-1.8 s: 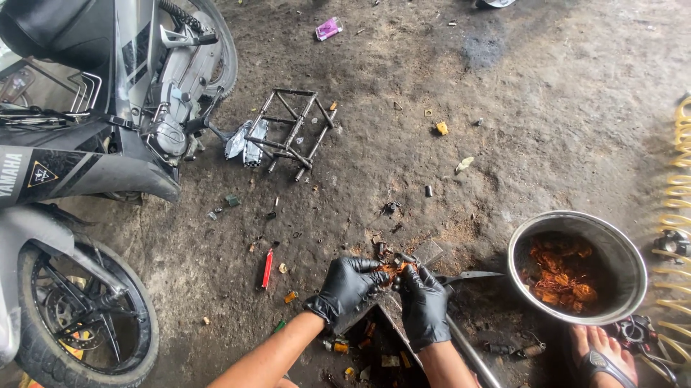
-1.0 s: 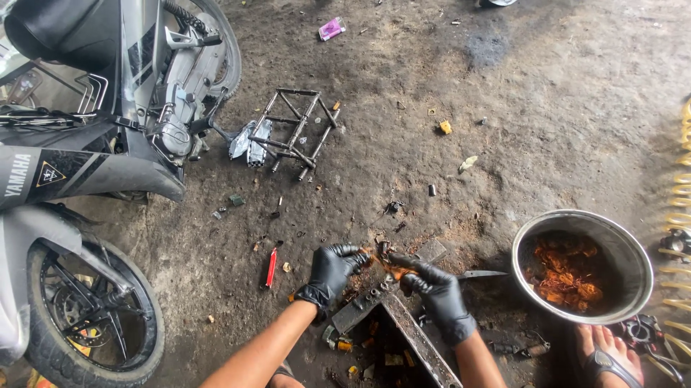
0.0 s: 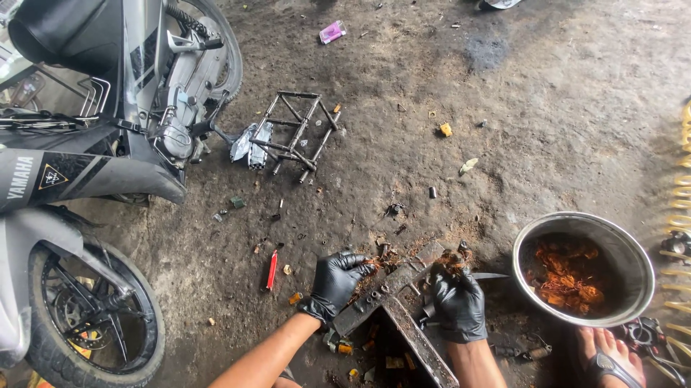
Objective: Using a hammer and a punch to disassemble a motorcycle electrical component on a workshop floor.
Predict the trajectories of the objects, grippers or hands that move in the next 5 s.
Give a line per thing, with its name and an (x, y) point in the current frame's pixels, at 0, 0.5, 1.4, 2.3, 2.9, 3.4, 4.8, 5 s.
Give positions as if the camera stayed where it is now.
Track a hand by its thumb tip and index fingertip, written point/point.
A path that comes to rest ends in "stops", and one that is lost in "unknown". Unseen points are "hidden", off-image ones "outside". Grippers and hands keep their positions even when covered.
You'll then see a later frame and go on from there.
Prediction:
small copper wire coil component: (451, 262) (428, 280) (410, 265) (415, 275) (456, 268) (371, 282) (273, 361) (284, 356)
left hand: (372, 269)/(368, 260) (357, 253)/(360, 246) (383, 271)/(393, 272) (378, 289)/(393, 283) (371, 299)/(384, 299) (367, 269)/(372, 264) (247, 332)/(249, 320) (234, 316)/(237, 303)
right hand: (461, 264)/(449, 255) (437, 262)/(425, 264) (410, 275)/(412, 260) (426, 271)/(416, 275) (459, 265)/(461, 259) (419, 273)/(413, 273) (279, 333)/(279, 340) (267, 338)/(266, 345)

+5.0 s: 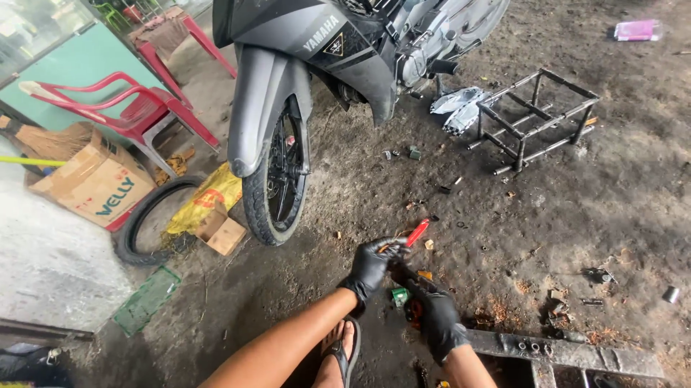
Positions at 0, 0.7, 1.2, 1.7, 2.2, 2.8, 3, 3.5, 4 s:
small copper wire coil component: (413, 308) (404, 300) (398, 295) (419, 303) (419, 300) (416, 308) (415, 311) (411, 317) (408, 326)
left hand: (398, 248)/(407, 241) (412, 263)/(401, 274) (373, 218)/(382, 244) (409, 251)/(419, 241) (414, 288)/(439, 245) (406, 275)/(425, 264) (404, 286)/(421, 242) (397, 243)/(399, 271) (384, 230)/(388, 260)
right hand: (408, 284)/(402, 287) (408, 281)/(406, 262) (397, 286)/(396, 272) (420, 267)/(413, 267) (414, 274)/(407, 269) (421, 271)/(407, 276) (411, 278)/(408, 289) (403, 285)/(399, 273) (400, 292)/(391, 298)

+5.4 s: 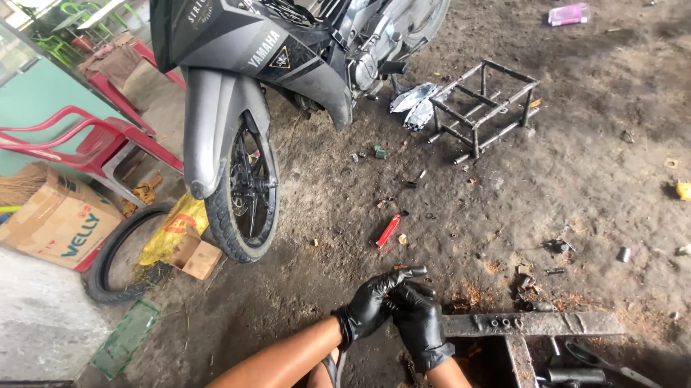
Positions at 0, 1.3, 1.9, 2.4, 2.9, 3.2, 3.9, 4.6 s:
small copper wire coil component: hidden hidden (589, 321) (526, 294) (509, 276) (507, 278) (492, 281) (484, 281)
left hand: (400, 276)/(425, 273) (507, 269)/(483, 281) (608, 340)/(605, 308) (507, 302)/(532, 280) (508, 289)/(511, 268) (510, 286)/(512, 267) (486, 277)/(487, 266) (475, 277)/(479, 266)
right hand: (391, 305)/(393, 287) (501, 300)/(507, 297) (655, 323)/(621, 301) (589, 286)/(531, 265) (505, 296)/(510, 278) (499, 295)/(505, 279) (484, 293)/(487, 283) (475, 294)/(477, 281)

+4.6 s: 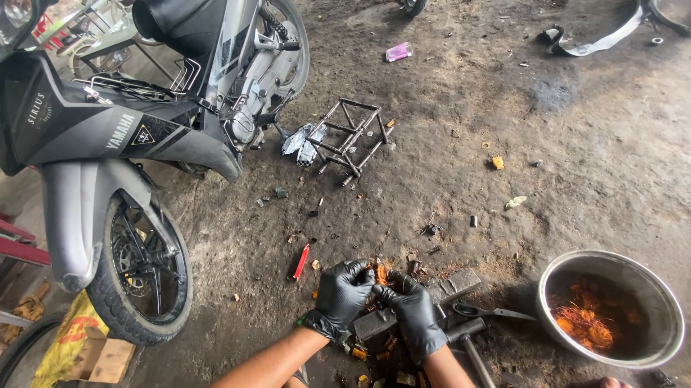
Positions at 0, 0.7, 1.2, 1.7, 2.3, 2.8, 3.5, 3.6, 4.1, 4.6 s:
left hand: (368, 271)/(368, 262) (371, 291)/(375, 277) (371, 290)/(370, 274) (372, 291)/(375, 271) (370, 283)/(370, 265) (371, 275)/(372, 266) (375, 288)/(370, 266) (375, 287)/(375, 266) (372, 281)/(374, 267) (370, 279)/(371, 267)
right hand: (379, 288)/(380, 277) (383, 299)/(380, 295) (376, 292)/(372, 286) (375, 294)/(371, 300) (378, 292)/(377, 278) (375, 291)/(382, 268) (385, 280)/(372, 276) (386, 278)/(370, 277) (378, 292)/(377, 272) (392, 281)/(387, 293)

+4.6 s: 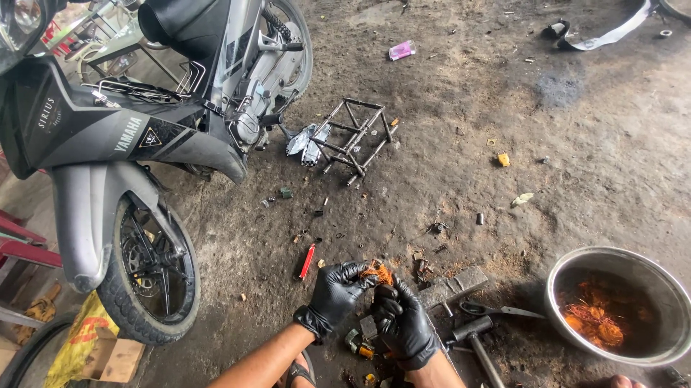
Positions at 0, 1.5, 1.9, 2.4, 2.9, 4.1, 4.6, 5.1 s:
small copper wire coil component: (379, 274) (384, 271) (389, 270) (390, 288) (397, 285) (384, 279) (396, 279) (396, 283)
left hand: (375, 279)/(376, 267) (369, 278)/(373, 267) (377, 275)/(375, 269) (377, 292)/(378, 294) (383, 284)/(383, 277) (375, 269)/(381, 274) (383, 265)/(386, 274) (396, 283)/(394, 272)
right hand: (397, 281)/(392, 293) (394, 286)/(386, 280) (406, 285)/(392, 282) (395, 276)/(386, 283) (412, 270)/(392, 286) (399, 272)/(381, 287) (413, 268)/(397, 292) (402, 270)/(388, 274)

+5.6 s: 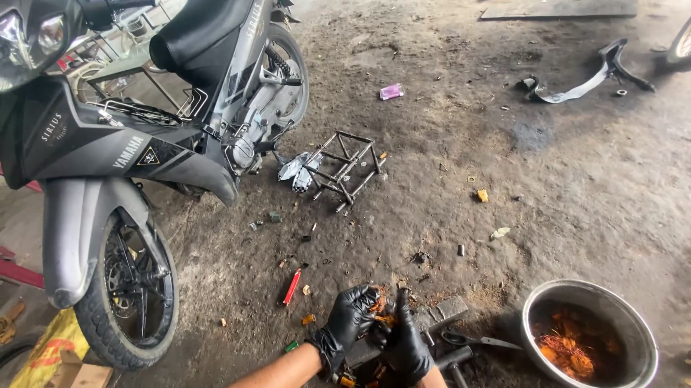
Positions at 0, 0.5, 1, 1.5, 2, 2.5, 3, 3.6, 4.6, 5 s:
small copper wire coil component: (381, 310) (380, 319) (404, 303) (360, 306) (367, 321) (367, 325) hidden hidden hidden (360, 312)
left hand: (374, 292)/(381, 295) (376, 304)/(381, 312) (336, 274)/(346, 282) (349, 291)/(363, 282) (355, 278)/(363, 299) (341, 280)/(351, 286) (364, 286)/(375, 290) (336, 272)/(332, 299) (363, 307)/(382, 306) (352, 271)/(384, 283)
right hand: (399, 297)/(382, 318) (387, 303)/(378, 322) (416, 292)/(403, 297) (369, 311)/(369, 297) (362, 324)/(358, 311) (371, 305)/(367, 291) (363, 317)/(359, 312) (369, 306)/(369, 294) (366, 327)/(360, 323) (364, 317)/(365, 307)

